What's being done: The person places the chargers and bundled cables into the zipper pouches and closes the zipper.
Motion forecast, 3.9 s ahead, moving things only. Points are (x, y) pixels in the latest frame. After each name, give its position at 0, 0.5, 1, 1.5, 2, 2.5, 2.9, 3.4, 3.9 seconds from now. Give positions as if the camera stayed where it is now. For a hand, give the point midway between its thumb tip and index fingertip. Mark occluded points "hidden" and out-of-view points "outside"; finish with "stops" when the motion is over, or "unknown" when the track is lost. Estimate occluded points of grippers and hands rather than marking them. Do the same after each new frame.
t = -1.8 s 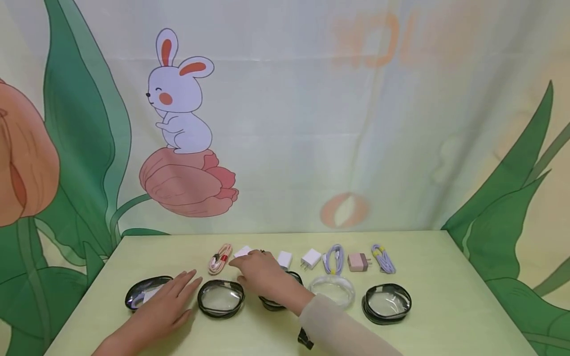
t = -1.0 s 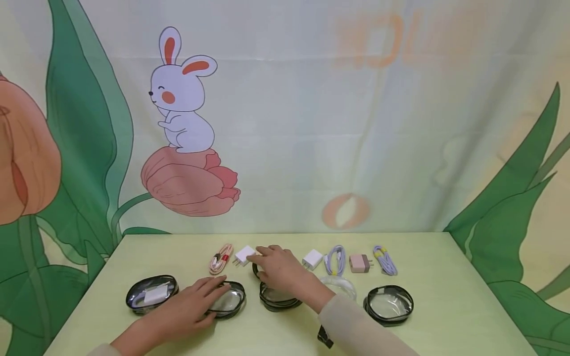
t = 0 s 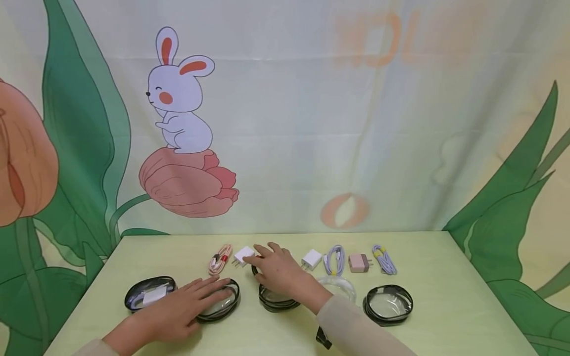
left hand: (218, 290) (226, 294) (225, 296) (232, 290) (233, 291) (227, 290) (222, 290) stops
right hand: (248, 257) (248, 258) (251, 258) (250, 259) (244, 256) (234, 250) (230, 245) (225, 247) (224, 246)

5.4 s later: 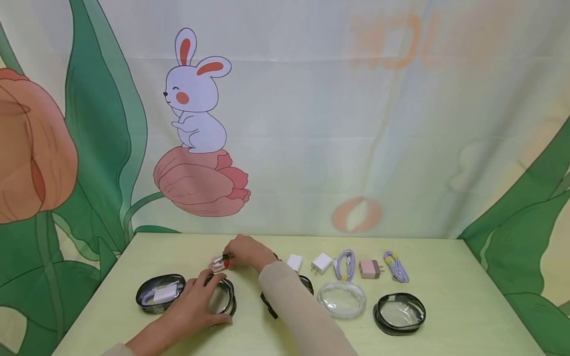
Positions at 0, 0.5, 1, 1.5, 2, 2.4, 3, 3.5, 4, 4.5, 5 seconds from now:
bundled pink cable: (222, 262) (222, 262) (228, 264) (231, 274) (227, 285) (224, 287) (221, 290) (219, 294) (218, 298) stops
right hand: (230, 254) (230, 251) (234, 253) (235, 262) (234, 271) (232, 272) (228, 270) (229, 276) (229, 277) (246, 246) (247, 249)

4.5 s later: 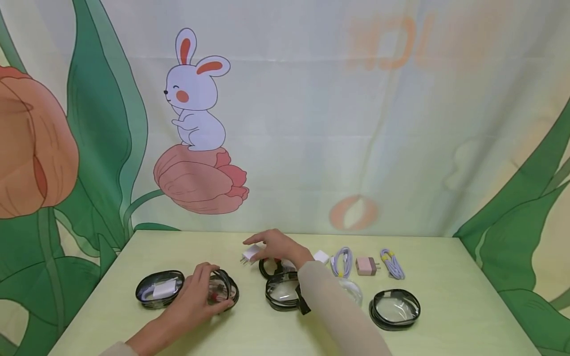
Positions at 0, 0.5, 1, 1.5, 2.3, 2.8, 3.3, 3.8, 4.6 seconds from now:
white charger: (252, 253) (252, 253) (251, 253) (251, 253) (250, 251) (249, 246) (253, 244) (247, 241) (232, 268)
right hand: (245, 244) (246, 246) (247, 246) (247, 246) (246, 246) (245, 240) (249, 238) (243, 236) (232, 262)

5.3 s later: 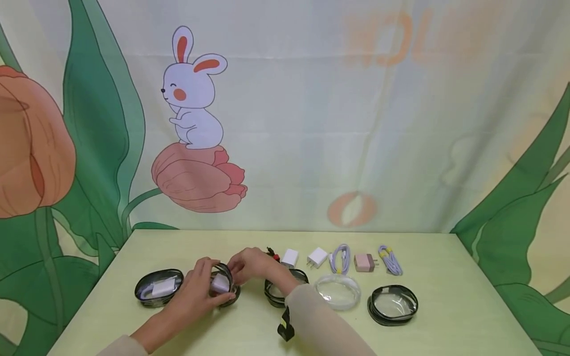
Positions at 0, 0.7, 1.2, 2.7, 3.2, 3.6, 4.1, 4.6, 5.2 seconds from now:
left hand: (228, 266) (224, 280) (225, 279) (231, 269) (229, 270) (226, 274) (222, 279) (228, 271) (230, 275)
right hand: (230, 266) (234, 257) (237, 259) (236, 272) (241, 271) (240, 270) (237, 271) (237, 270) (238, 274)

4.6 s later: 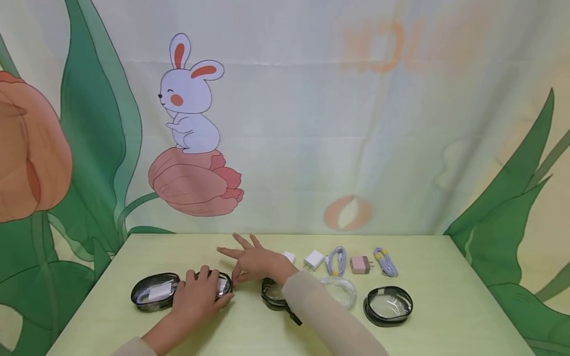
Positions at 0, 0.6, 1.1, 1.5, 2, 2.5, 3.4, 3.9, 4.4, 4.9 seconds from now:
white charger: (220, 285) (219, 283) (218, 282) (217, 286) hidden hidden hidden (215, 275) (212, 271) (218, 275)
left hand: (226, 274) (227, 278) (225, 284) (224, 278) (227, 272) (220, 283) (230, 280) (225, 270) (224, 278) (210, 286)
right hand: (234, 273) (235, 277) (234, 274) (231, 271) (234, 274) (237, 271) (240, 270) (231, 276) (231, 276) (253, 260)

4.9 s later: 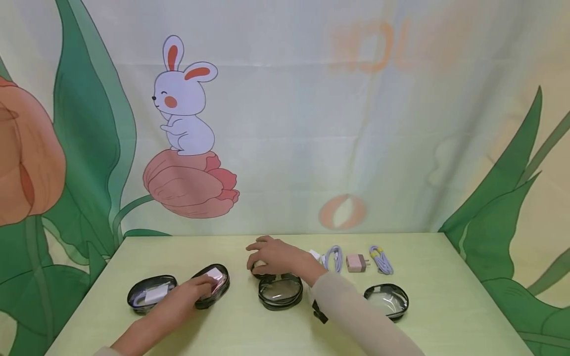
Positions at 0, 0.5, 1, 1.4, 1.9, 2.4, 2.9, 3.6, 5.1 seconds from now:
black-rimmed clear zipper pouch: (281, 291) (281, 291) (281, 291) (281, 288) (278, 293) (275, 296) (273, 297) (268, 297) (261, 296)
left hand: (207, 287) (204, 287) (238, 279) (267, 277) (272, 288) (277, 290) (282, 289) (275, 293) (267, 283)
right hand: (250, 260) (276, 253) (292, 258) (298, 263) (299, 262) (297, 262) (299, 264) (291, 257) (256, 249)

